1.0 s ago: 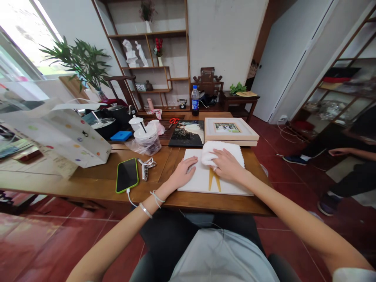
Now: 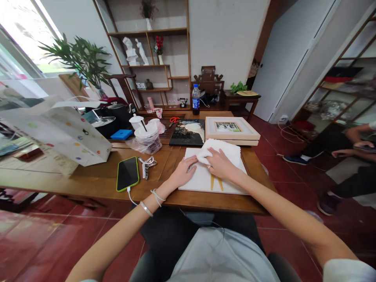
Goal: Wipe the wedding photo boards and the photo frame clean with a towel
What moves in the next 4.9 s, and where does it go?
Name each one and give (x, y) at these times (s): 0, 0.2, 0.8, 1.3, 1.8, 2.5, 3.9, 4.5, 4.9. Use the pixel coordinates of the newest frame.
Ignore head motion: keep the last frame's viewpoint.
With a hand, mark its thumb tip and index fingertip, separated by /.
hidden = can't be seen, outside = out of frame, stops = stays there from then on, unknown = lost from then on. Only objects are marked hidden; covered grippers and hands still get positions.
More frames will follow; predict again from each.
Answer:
white towel: (220, 153) (218, 157) (219, 166) (219, 162) (228, 168) (239, 187) (226, 167) (247, 173) (242, 164)
right hand: (210, 166)/(205, 158) (207, 170)/(202, 164) (219, 182)/(210, 178) (221, 179)/(209, 176) (241, 184)/(223, 179) (243, 212)/(228, 208) (225, 181)/(217, 175) (252, 191)/(238, 186) (253, 171)/(245, 171)

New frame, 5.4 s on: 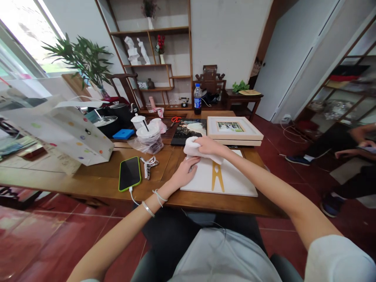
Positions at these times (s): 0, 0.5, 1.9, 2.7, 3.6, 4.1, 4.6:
white towel: (201, 150) (245, 153) (228, 178) (208, 171) (233, 156) (209, 182) (230, 177)
white wedding photo board of a couple: (217, 171) (217, 171) (217, 171) (217, 171) (217, 168) (217, 173) (209, 176)
left hand: (197, 166)/(203, 160) (197, 167)/(203, 160) (198, 167)/(203, 161) (185, 160)/(187, 157) (190, 160)/(190, 157) (176, 155)/(183, 156) (198, 176)/(190, 159)
right hand: (202, 149)/(198, 150) (250, 152)/(244, 153) (226, 198)/(215, 193) (209, 192)/(199, 191) (225, 169)/(218, 165) (209, 207)/(197, 195) unknown

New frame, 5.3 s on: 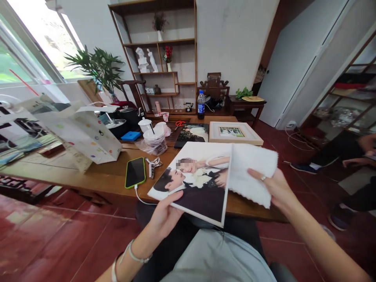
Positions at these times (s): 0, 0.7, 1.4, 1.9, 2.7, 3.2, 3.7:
white towel: (253, 172) (244, 186) (243, 178) stops
white wedding photo board of a couple: (197, 179) (173, 194) (173, 189) (172, 188) (183, 154) (191, 138) (193, 135)
dark wedding photo board of a bride: (193, 134) (193, 134) (191, 136) (191, 135) (203, 102) (240, 127) (242, 142)
left hand: (184, 193)/(186, 185) (165, 210)/(166, 200) (168, 208)/(166, 192) (168, 206)/(164, 190) (184, 163)/(179, 157) (192, 149)/(188, 145) (199, 143)/(196, 143)
right hand: (250, 170)/(251, 162) (226, 169)/(221, 163) (187, 146)/(186, 142) (189, 145)/(184, 137) (218, 104)/(216, 98) (269, 138)/(262, 124) (283, 163)/(271, 146)

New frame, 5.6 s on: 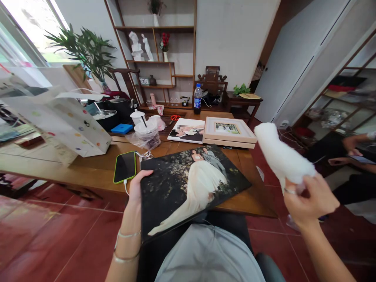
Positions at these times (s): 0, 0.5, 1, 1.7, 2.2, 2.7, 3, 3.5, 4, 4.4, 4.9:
white towel: (282, 158) (242, 174) (237, 171) (232, 169) (233, 167) (234, 166) (234, 155) (231, 157) (236, 152) (236, 167) (233, 160)
dark wedding photo board of a bride: hidden (205, 183) (204, 170) (207, 170) stops
right hand: (290, 178)/(288, 180) (240, 197)/(238, 197) (225, 198)/(227, 190) (221, 194)/(222, 187) (238, 184)/(227, 180) (238, 182)/(228, 179) (244, 171)/(233, 165) (236, 174)/(224, 168) (241, 168)/(230, 163) (239, 187)/(226, 182) (234, 174)/(229, 171)

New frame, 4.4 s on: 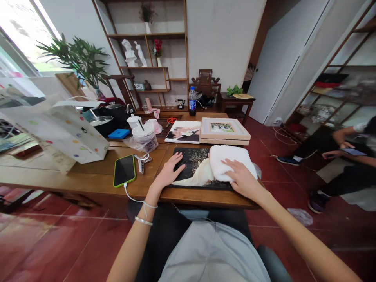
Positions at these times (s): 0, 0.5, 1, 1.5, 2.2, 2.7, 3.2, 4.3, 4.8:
white towel: (231, 163) (228, 157) (225, 170) (221, 156) (215, 181) (218, 152) (210, 177) (210, 170) (208, 154)
right hand: (235, 181)/(223, 177) (230, 170)/(225, 167) (229, 190)/(219, 187) (224, 169)/(215, 166) (225, 203)/(212, 202) (216, 164)/(210, 159) (215, 200)/(205, 196) (215, 189)/(205, 186) (200, 166)/(197, 161)

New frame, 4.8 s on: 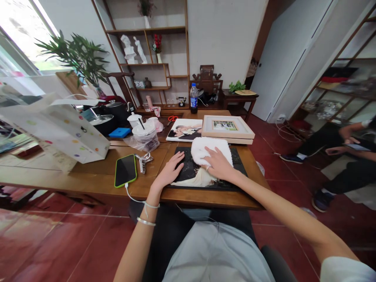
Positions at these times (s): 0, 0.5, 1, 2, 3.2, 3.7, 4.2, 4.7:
white towel: (211, 153) (216, 166) (230, 163) (232, 164) (228, 176) (220, 154) (221, 166) (213, 155)
right hand: (203, 165)/(200, 160) (218, 185)/(210, 181) (228, 180)/(221, 178) (230, 181)/(227, 180) (231, 200)/(223, 199) (216, 168)/(212, 164) (215, 187)/(214, 185) (208, 171)/(206, 167)

